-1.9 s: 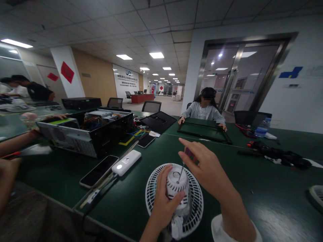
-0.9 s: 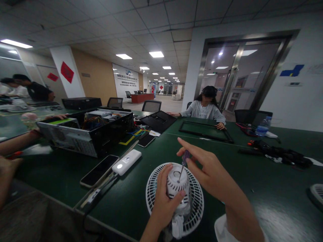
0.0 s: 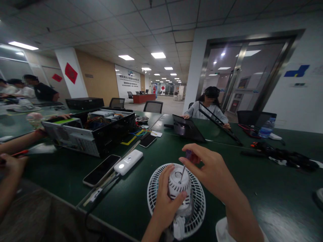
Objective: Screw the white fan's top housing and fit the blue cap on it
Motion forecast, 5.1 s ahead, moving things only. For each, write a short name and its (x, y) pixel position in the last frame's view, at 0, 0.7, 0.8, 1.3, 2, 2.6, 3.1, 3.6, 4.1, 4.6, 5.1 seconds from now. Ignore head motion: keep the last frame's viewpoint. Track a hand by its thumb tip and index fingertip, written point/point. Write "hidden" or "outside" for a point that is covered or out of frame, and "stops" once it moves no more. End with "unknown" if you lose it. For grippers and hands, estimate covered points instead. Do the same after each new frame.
right hand: (183, 158)/(182, 153) (184, 158)/(180, 150) (185, 160)/(179, 148) (181, 157)/(188, 158) (190, 158)/(179, 145) (188, 153)/(183, 146) (191, 157)/(179, 143) (187, 154)/(180, 148) (187, 153)/(183, 149) (187, 153)/(182, 146) (191, 153)/(183, 144)

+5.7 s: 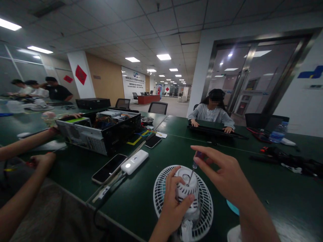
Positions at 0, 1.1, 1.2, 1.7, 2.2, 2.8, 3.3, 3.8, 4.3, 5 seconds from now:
purple-handled screwdriver: hidden hidden hidden hidden hidden hidden (207, 165) (207, 172) (207, 172) hidden
round blue cap: (234, 208) (234, 208) (234, 208) (234, 208) (234, 208) (234, 208) (234, 208) (234, 208) (238, 207) (188, 179)
left hand: (191, 196)/(185, 186) (189, 194)/(185, 185) (189, 194)/(185, 186) (190, 194)/(185, 186) (190, 193)/(185, 186) (190, 194)/(186, 186) (190, 193)/(185, 186) (189, 193)/(184, 186) (190, 192)/(186, 186) (189, 192)/(176, 169)
right hand: (196, 157)/(190, 149) (191, 154)/(189, 145) (196, 157)/(188, 143) (198, 161)/(192, 152) (197, 161)/(199, 161) (207, 150)/(211, 151) (202, 163)/(204, 161) unknown

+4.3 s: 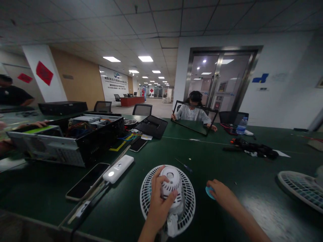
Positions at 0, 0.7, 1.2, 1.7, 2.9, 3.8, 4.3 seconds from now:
round blue cap: (210, 192) (160, 176) (165, 174) (167, 176) (166, 175) stops
left hand: (174, 188)/(169, 184) (173, 189)/(161, 169) stops
right hand: (212, 191)/(207, 188) (169, 173)/(166, 174) (169, 173)/(168, 173) (168, 168)/(167, 165) (168, 173)/(166, 170) (176, 176)/(165, 177) (178, 173)/(168, 180)

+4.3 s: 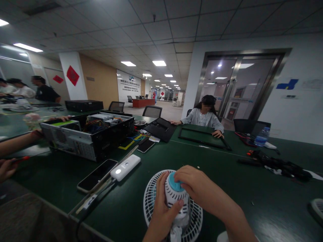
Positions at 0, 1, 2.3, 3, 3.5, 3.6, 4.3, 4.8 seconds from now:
right hand: (185, 181)/(174, 186) (175, 177)/(173, 176) (175, 175)/(173, 169) (184, 182)/(172, 182) (183, 181)/(172, 182) (183, 182)/(173, 182) (176, 175)/(174, 175) (183, 182)/(172, 181)

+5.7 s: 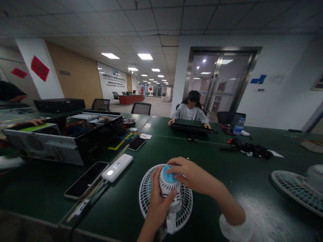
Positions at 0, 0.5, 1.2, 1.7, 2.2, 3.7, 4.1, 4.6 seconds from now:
round blue cap: (170, 174) (168, 175) (168, 175) (168, 174) (170, 171) (187, 174) (187, 174) (179, 176)
small white fan: (167, 198) (165, 199) (165, 199) (164, 199) (165, 198) (177, 199) (178, 200) (172, 200)
right hand: (177, 175)/(167, 174) (168, 170)/(167, 167) (169, 173)/(168, 170) (174, 176)/(167, 173) (176, 172)/(168, 171) (189, 173)/(186, 175) (186, 172)/(187, 172) (183, 178)/(177, 176)

